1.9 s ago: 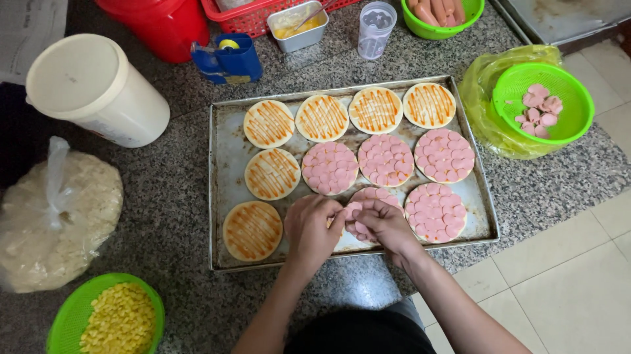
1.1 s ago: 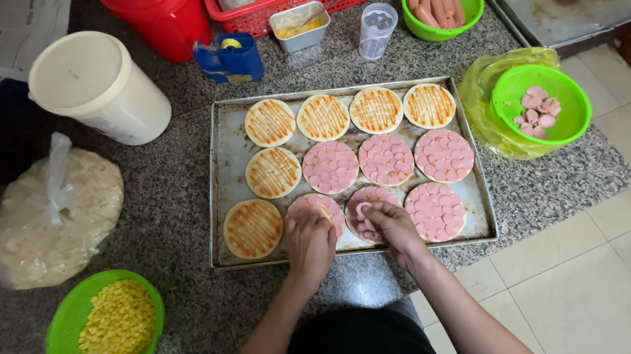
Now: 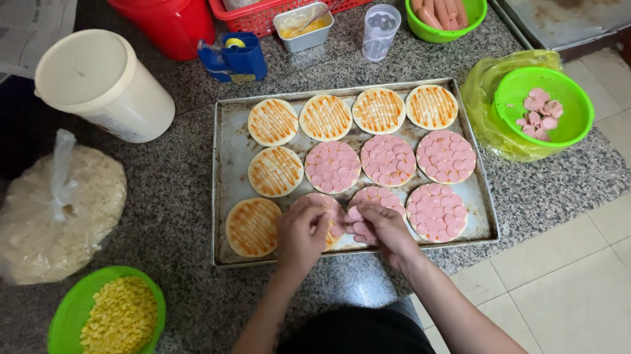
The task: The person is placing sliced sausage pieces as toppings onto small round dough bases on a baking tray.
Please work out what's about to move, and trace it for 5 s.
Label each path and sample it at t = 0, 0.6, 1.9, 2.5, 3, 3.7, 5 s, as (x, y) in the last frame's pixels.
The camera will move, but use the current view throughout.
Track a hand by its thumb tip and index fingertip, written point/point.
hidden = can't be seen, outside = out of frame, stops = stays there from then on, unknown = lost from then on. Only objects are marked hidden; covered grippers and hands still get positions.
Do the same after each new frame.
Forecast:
left hand: (330, 216)/(326, 218) (329, 238)/(321, 241) (306, 208)/(304, 208) (325, 207)/(319, 211) (330, 208)/(326, 212) (344, 210)/(340, 208) (326, 219)/(318, 221)
right hand: (358, 204)/(354, 212) (361, 211)/(359, 211) (355, 230)/(343, 214) (361, 207)/(350, 211) (357, 215)/(352, 215) (355, 206)/(351, 206) (363, 202)/(359, 209)

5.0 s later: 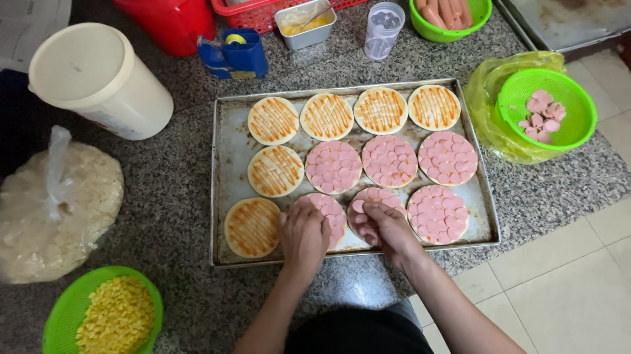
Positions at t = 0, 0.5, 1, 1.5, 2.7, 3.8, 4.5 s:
handful of pink sausage slices: (361, 213) (353, 231) (363, 218) (364, 216) (347, 215) (316, 159) (301, 159)
left hand: (328, 219)/(320, 221) (346, 219)/(340, 219) (320, 222)/(320, 221) (330, 227)/(320, 230) (336, 211)/(332, 212) (275, 148)/(271, 152) (264, 143)/(257, 145)
right hand: (366, 203)/(361, 210) (351, 211)/(345, 223) (363, 218)/(353, 204) (368, 208)/(358, 207) (342, 207)/(340, 205) (314, 154)/(311, 157) (301, 152)/(298, 154)

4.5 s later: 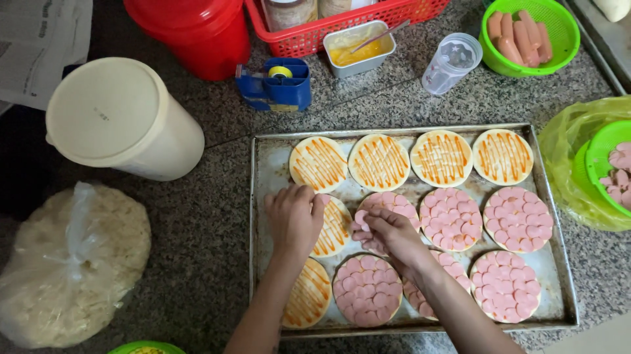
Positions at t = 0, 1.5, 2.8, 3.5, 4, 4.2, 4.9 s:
handful of pink sausage slices: (364, 224) (363, 229) (363, 231) (356, 234) (365, 244) (369, 249) (356, 245)
pink sausage slice: (362, 217) (323, 209) stops
left hand: (320, 199)/(312, 202) (319, 210)/(314, 213) (308, 221)/(306, 220) (319, 220)/(313, 224) (328, 218)/(323, 221) (367, 249)/(363, 240) (341, 236)/(341, 235)
right hand: (366, 217)/(360, 216) (358, 224)/(357, 221) (367, 212)/(357, 222) (363, 215)/(353, 223) (388, 203)/(363, 203) (394, 201)/(369, 198) (358, 235)/(353, 230)

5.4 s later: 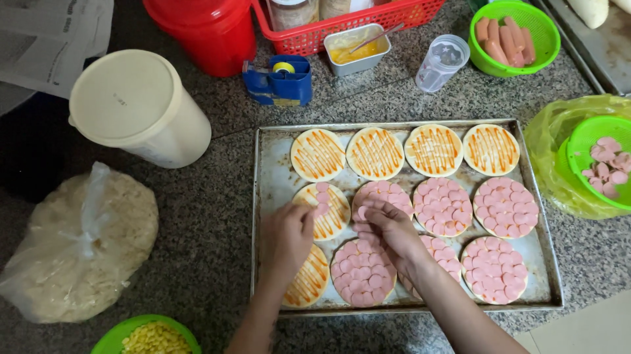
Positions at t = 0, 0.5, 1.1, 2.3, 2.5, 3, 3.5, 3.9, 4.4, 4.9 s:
handful of pink sausage slices: (365, 219) (358, 221) (342, 236) hidden hidden hidden hidden hidden hidden hidden
bunch of pink sausage slices: (606, 167) (606, 167) (606, 167) (606, 167) (606, 167) (606, 167) (613, 168) (624, 165) outside outside
pink sausage slice: hidden (355, 217) (337, 236) (329, 222) stops
left hand: (312, 213)/(312, 215) (319, 220)/(315, 220) (339, 234)/(337, 231) (317, 219)/(312, 216) (339, 219)/(338, 207) (462, 211)/(455, 202) (585, 197)/(579, 182) (583, 184)/(577, 171) (593, 189)/(588, 178) (600, 198)/(593, 187)
right hand: (367, 212)/(364, 205) (363, 216)/(357, 207) (344, 237)/(339, 231) (377, 211)/(363, 211) (409, 207)/(396, 206) (620, 223)/(611, 209) (611, 165)/(625, 152) (622, 156)/(616, 163) outside outside

